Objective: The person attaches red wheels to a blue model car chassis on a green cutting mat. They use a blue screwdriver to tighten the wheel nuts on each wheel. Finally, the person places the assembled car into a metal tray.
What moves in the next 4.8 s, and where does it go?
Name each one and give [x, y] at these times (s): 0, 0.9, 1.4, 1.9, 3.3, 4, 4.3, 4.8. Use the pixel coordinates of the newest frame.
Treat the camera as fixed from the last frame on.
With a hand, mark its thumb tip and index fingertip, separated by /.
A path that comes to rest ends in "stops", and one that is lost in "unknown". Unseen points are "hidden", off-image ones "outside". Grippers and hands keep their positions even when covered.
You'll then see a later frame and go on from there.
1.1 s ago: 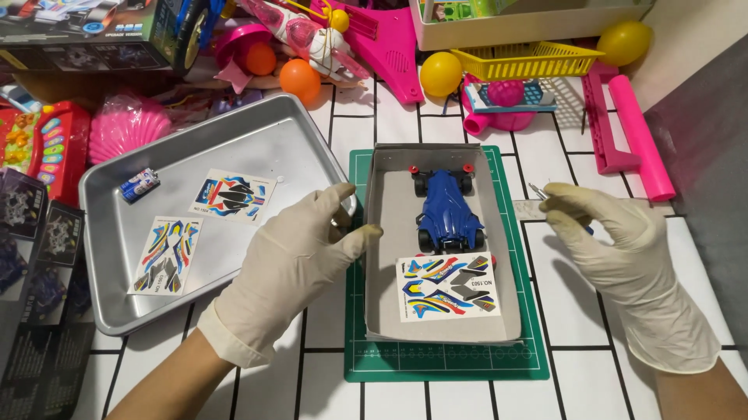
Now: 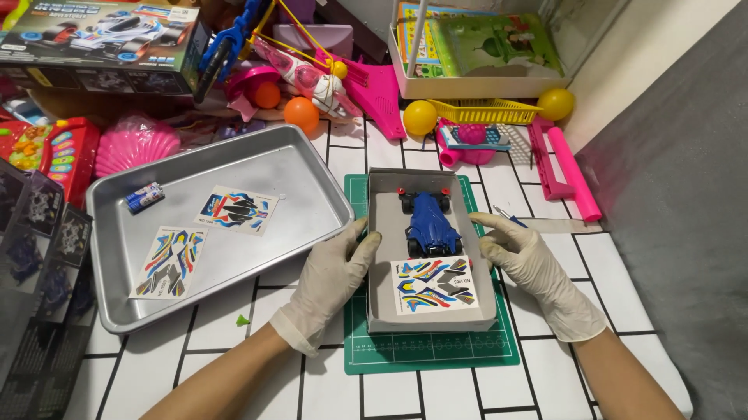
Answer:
gray cardboard box with blue model car and sticker sheet: [425, 250] [427, 249] [426, 252] [422, 246] [423, 231] [434, 256] [434, 272] [432, 322]
left hand: [375, 237]/[365, 222] [382, 238]/[368, 218] [375, 244]/[370, 217] [370, 254]/[369, 223] [373, 234]/[368, 215] [373, 234]/[367, 227] [397, 274]/[362, 268] [372, 342]/[367, 330]
right hand: [477, 246]/[471, 219] [472, 245]/[466, 216] [468, 255]/[462, 222] [472, 259]/[465, 226] [474, 231]/[465, 212] [476, 252]/[478, 235] [486, 271]/[485, 260] [482, 332]/[482, 311]

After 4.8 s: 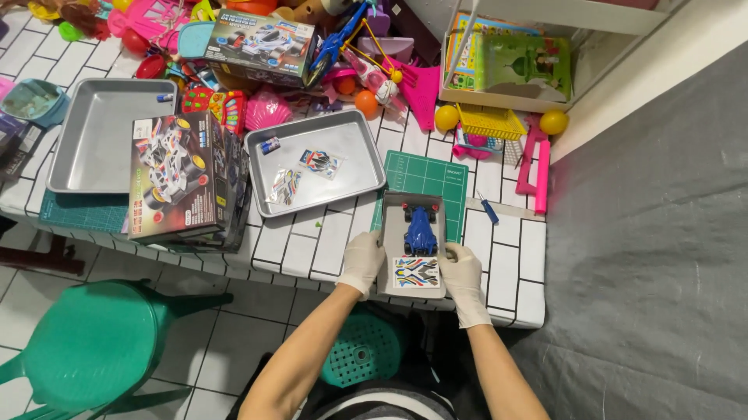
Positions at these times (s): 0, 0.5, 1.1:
left hand: [382, 246]/[381, 241] [379, 235]/[377, 229] [375, 227]/[375, 220]

